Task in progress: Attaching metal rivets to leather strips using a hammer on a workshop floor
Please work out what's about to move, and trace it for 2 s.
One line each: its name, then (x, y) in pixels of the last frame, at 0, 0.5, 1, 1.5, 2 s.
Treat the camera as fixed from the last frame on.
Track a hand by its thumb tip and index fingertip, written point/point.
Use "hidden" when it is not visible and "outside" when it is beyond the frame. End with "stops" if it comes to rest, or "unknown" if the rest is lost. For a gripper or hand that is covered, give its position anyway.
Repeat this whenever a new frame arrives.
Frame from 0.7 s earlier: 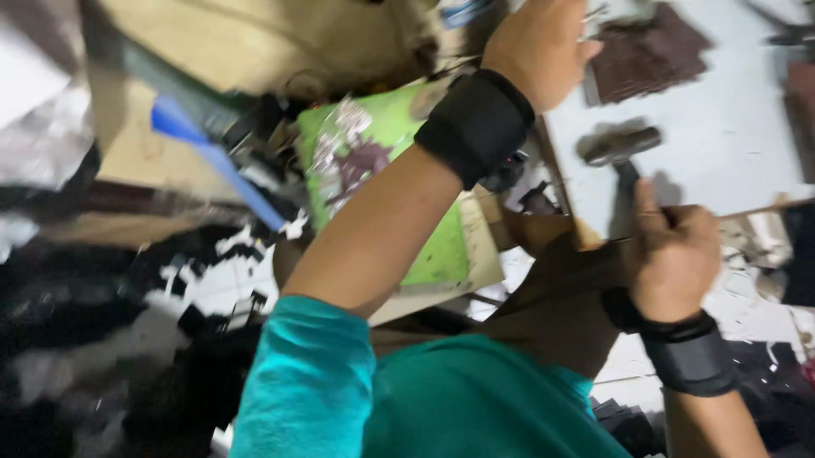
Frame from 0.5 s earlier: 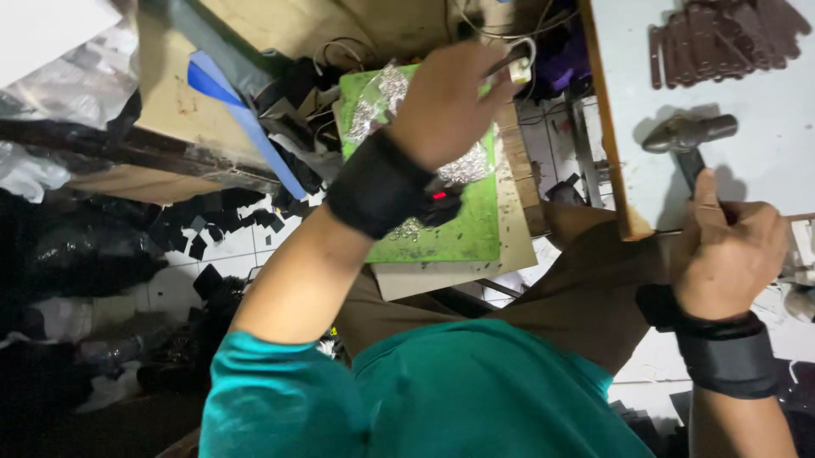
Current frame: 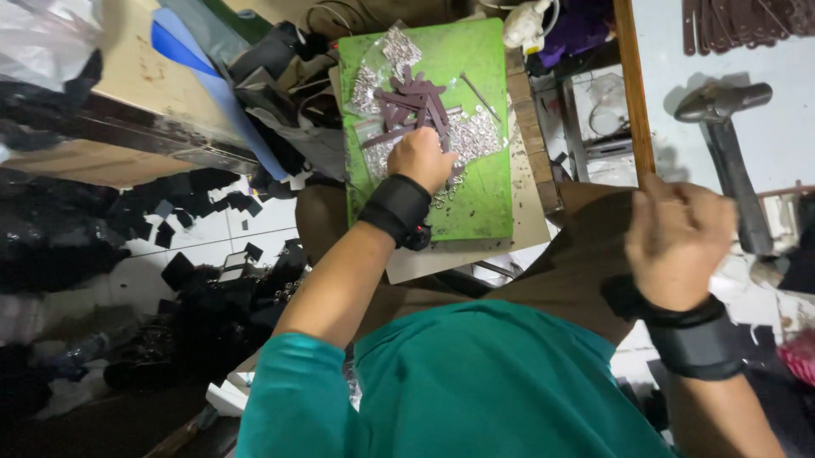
brown leather strip: (501, 124) (481, 184) (509, 201) (500, 195) (501, 198)
small silver rivet: hidden hidden (469, 160) (486, 165) (501, 166)
left hand: (449, 156)/(432, 158) (481, 176)/(471, 183) (464, 162)/(474, 170) (488, 172)/(491, 170) (501, 172)/(503, 171)
right hand: (643, 198)/(650, 175) (527, 212)/(527, 205) (509, 210)/(511, 199) (501, 203)/(499, 192) (502, 203)/(500, 189)

